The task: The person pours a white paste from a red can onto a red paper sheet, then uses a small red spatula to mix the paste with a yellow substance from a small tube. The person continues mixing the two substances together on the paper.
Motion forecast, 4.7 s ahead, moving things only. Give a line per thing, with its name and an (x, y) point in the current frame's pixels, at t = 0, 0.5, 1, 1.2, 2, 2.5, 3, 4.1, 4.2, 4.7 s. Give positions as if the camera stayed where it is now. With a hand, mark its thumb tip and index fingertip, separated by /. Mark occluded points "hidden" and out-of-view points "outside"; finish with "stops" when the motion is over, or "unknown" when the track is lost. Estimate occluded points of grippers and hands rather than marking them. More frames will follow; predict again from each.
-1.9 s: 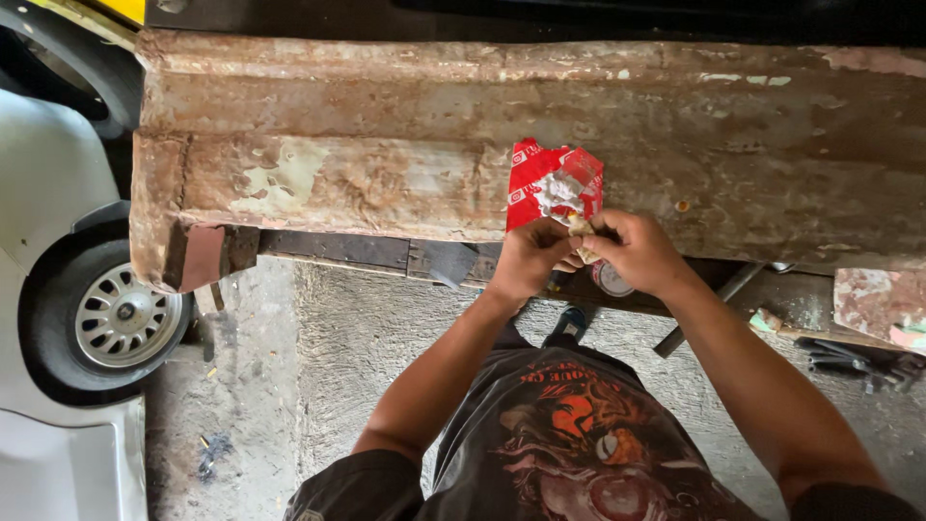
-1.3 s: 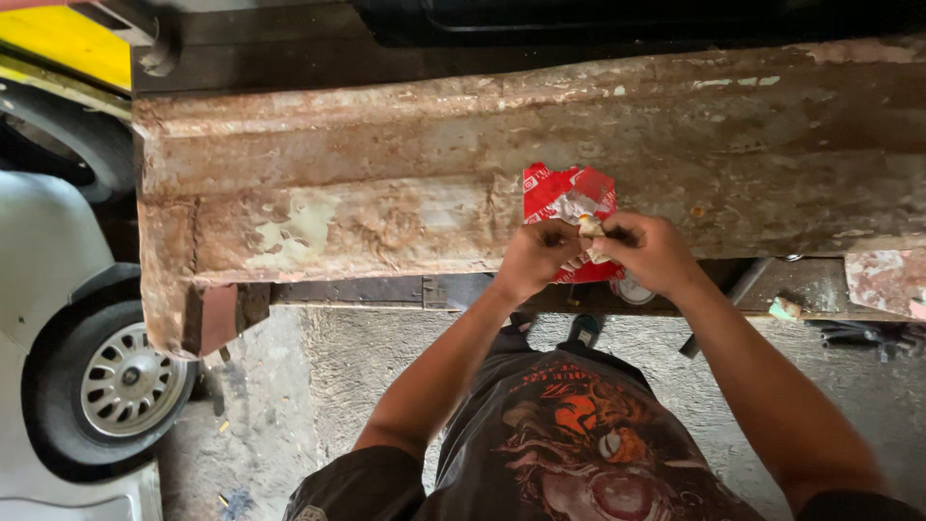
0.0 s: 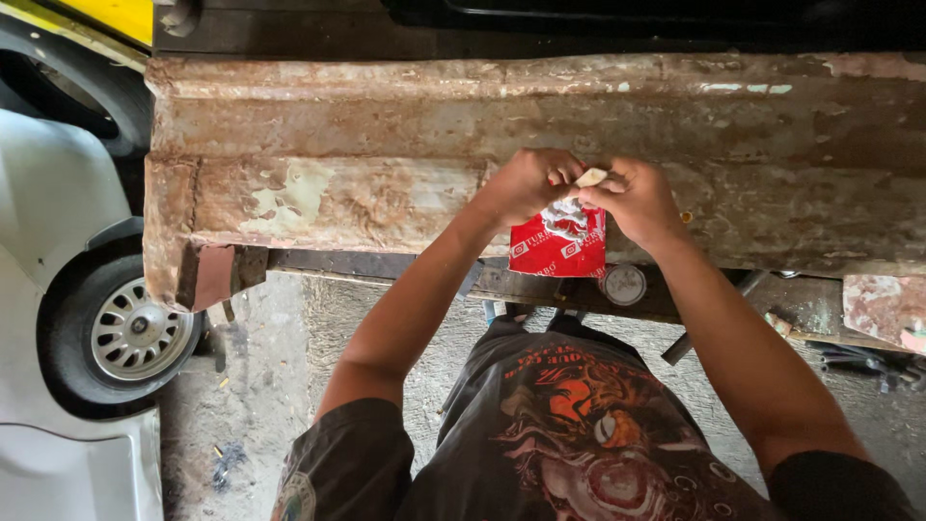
small cream hardener tube: (584, 184) (588, 185) (595, 188) (595, 177) (594, 181) (603, 176) (603, 174) (585, 181) stops
left hand: (578, 189)/(584, 176) (584, 185)/(586, 177) (596, 186)/(597, 182) (598, 183)/(603, 173) (609, 169)/(609, 168) (605, 182)/(602, 176) (608, 177)/(606, 172) (595, 182)/(595, 171) stops
right hand: (566, 178)/(563, 160) (562, 171)/(569, 165) (565, 171)/(570, 164) (581, 161)/(576, 155) (578, 150)/(580, 152) (573, 163)/(572, 154) (570, 151)/(571, 144) (550, 155)/(583, 154) stops

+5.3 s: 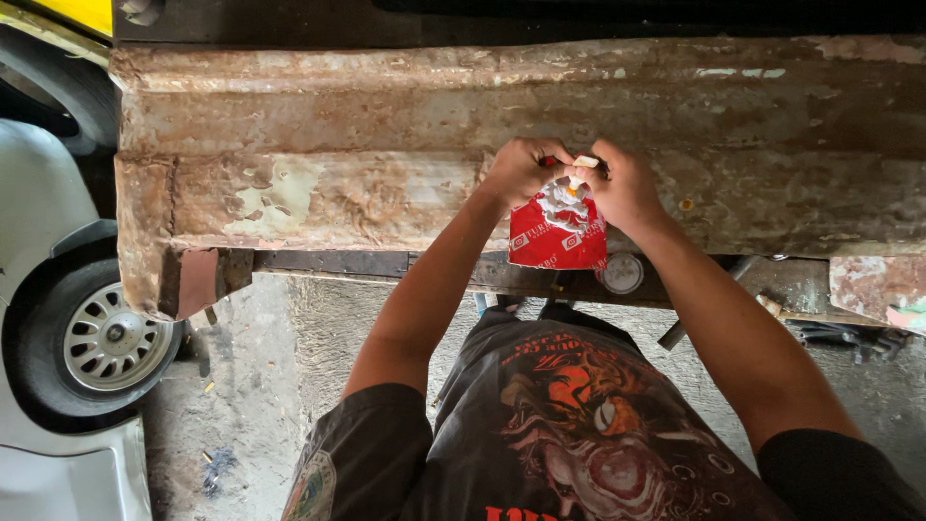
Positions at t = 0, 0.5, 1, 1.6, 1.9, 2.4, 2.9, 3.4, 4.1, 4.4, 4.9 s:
small cream hardener tube: (582, 171) (580, 164) (594, 158) (610, 164) (609, 177) (612, 178) (630, 167) (648, 182) (627, 180) (633, 184) (657, 197)
small tube cap: (684, 204) (684, 204) (684, 204) (684, 204) (684, 204) (684, 204) (684, 204) (684, 204) (684, 204) (683, 200) (712, 177)
left hand: (590, 164)/(584, 159) (590, 166)/(586, 156) (592, 155)/(597, 144) (564, 141)/(570, 129) (555, 151)/(559, 137) (549, 144)/(555, 130) (547, 138)/(554, 124) (608, 181)/(628, 150) (627, 189)/(627, 167) (634, 193)/(632, 174) (651, 207)/(653, 187)
right hand: (547, 141)/(570, 135) (543, 141)/(575, 139) (565, 141)/(571, 124) (588, 139)/(597, 116) (582, 155)/(597, 128) (580, 153)/(602, 121) (624, 131)/(633, 119) (656, 149)/(636, 149) (682, 174)/(690, 163) (652, 190)/(661, 172) (703, 180)/(701, 164)

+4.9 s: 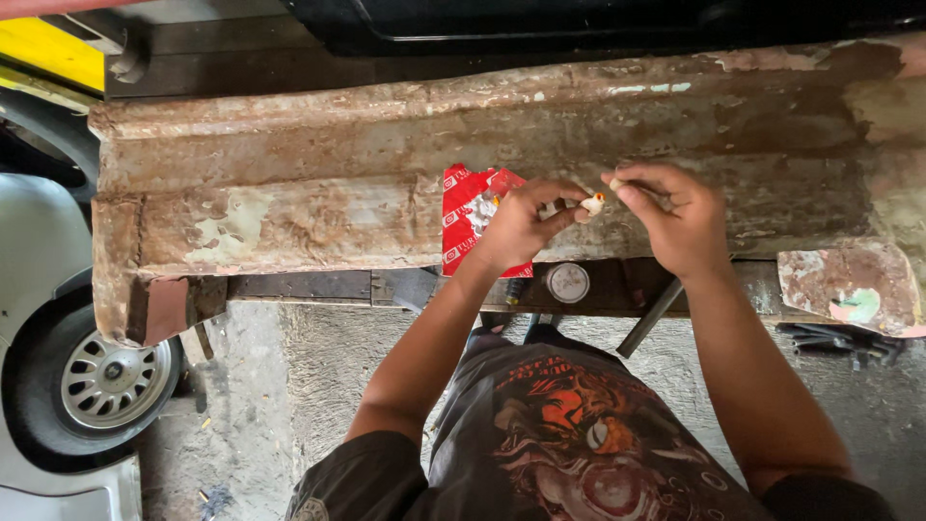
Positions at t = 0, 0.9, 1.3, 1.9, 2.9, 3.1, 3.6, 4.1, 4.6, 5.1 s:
small cream hardener tube: (589, 207) (590, 210) (589, 216) (590, 217) (596, 264) (586, 291) (575, 280) stops
small tube cap: (615, 184) (603, 201) (600, 213) (603, 216) hidden hidden hidden hidden hidden hidden
left hand: (584, 217)/(585, 198) (586, 216)/(589, 199) (579, 220)/(583, 208) (583, 216)/(585, 208) (553, 240)/(557, 218) (556, 296)/(564, 277) (560, 301)/(570, 283) (551, 288)/(553, 270) (559, 295)/(563, 273) (508, 246)/(503, 229)
right hand: (621, 188)/(617, 173) (609, 205)/(606, 186) (603, 218)/(612, 200) (603, 216)/(612, 203) (616, 256)/(610, 247) (605, 280)/(598, 274) (578, 261)/(573, 262) (569, 257)/(569, 256) (588, 270)/(587, 255) (575, 216)/(576, 202)

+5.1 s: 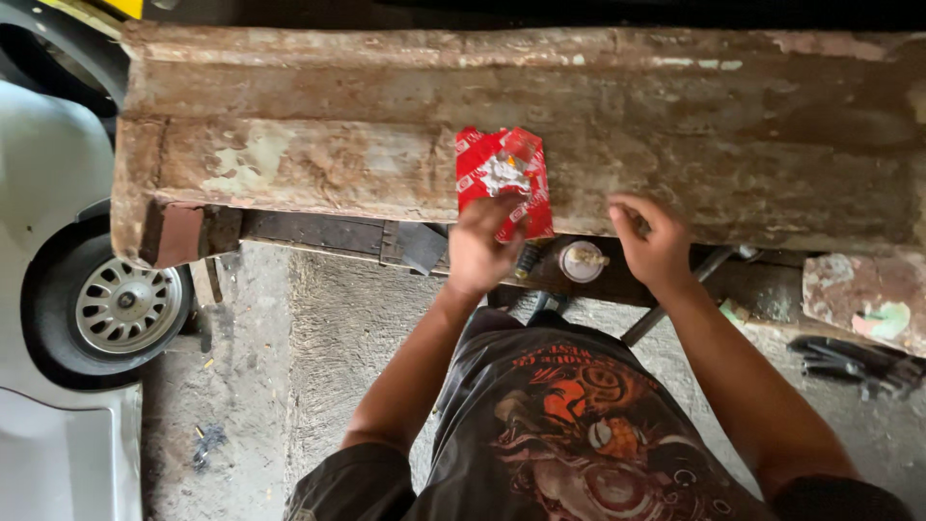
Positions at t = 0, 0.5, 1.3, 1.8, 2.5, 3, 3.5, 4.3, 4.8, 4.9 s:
red printed paper sheet: (502, 182) (510, 184) (524, 175) (536, 158) (548, 138) (560, 133) (573, 138) (594, 170) (590, 162) (593, 161)
small red spatula: (522, 145) (519, 142) (536, 144) (538, 131) (552, 90) (580, 94) (574, 137) (632, 122) (588, 161) (603, 147)
left hand: (527, 217)/(524, 198) (486, 212)/(484, 226) (502, 221)/(512, 192) (512, 211)/(526, 186) (520, 200)/(534, 180) (527, 194)/(534, 148) (529, 175)/(538, 132) (545, 180)/(555, 150) stops
right hand: (600, 191)/(603, 177) (514, 122)/(523, 101) (547, 144)/(552, 129) (582, 139)/(577, 137) (599, 115)/(605, 101) (609, 113)/(608, 113) (609, 152)/(603, 147) (650, 137)/(660, 121) (628, 181)/(612, 170) (643, 167)/(639, 154)

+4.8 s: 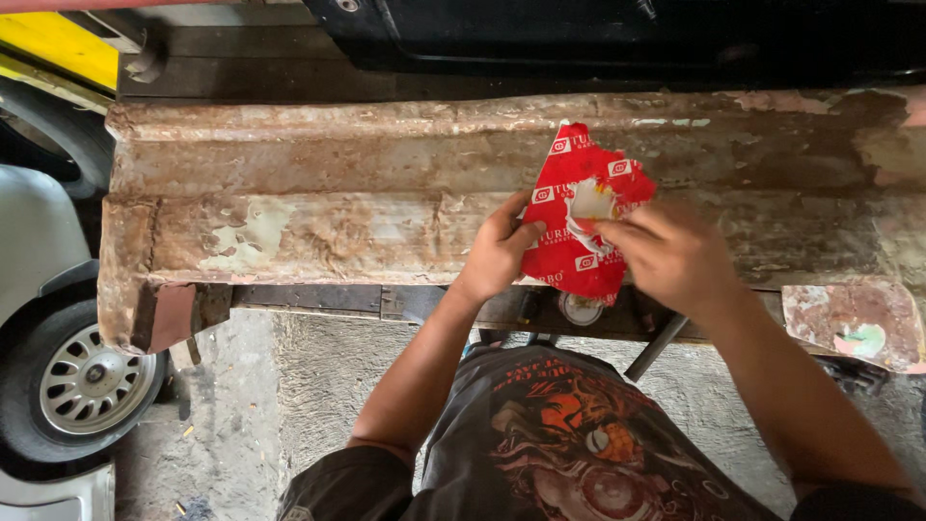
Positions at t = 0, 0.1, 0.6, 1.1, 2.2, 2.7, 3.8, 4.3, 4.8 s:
red printed paper sheet: (583, 216) (585, 215) (586, 219) (585, 208) (580, 225) (579, 216) (578, 229) (577, 214) (570, 203)
small red spatula: (590, 226) (603, 213) (615, 184) (604, 204) (608, 188) (605, 192) (592, 213) (584, 214) (584, 209)
right hand: (622, 234)/(606, 225) (635, 221)/(630, 210) (639, 193)/(641, 183) (626, 220)/(619, 215) (633, 199)/(636, 192) (625, 218)/(614, 214) (603, 210)/(603, 189) (609, 230)/(595, 224) (595, 227)/(593, 227)

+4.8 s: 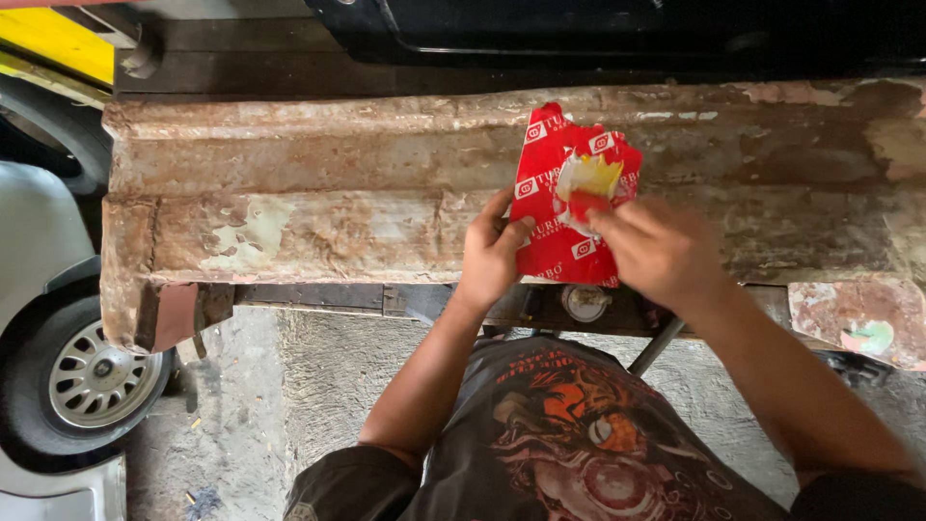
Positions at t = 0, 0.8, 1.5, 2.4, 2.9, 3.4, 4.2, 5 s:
red printed paper sheet: (573, 198) (571, 207) (561, 194) (565, 203) (577, 214) (579, 218) (572, 210) (568, 210)
small red spatula: (587, 205) (602, 186) (572, 203) (613, 181) (617, 169) (613, 169) (596, 211) (575, 214)
right hand: (599, 224)/(597, 224) (625, 181)/(622, 170) (594, 211)/(598, 207) (626, 185)/(634, 174) (635, 172)/(632, 159) (632, 170)/(636, 151) (617, 204)/(615, 191) (600, 233)/(586, 221)

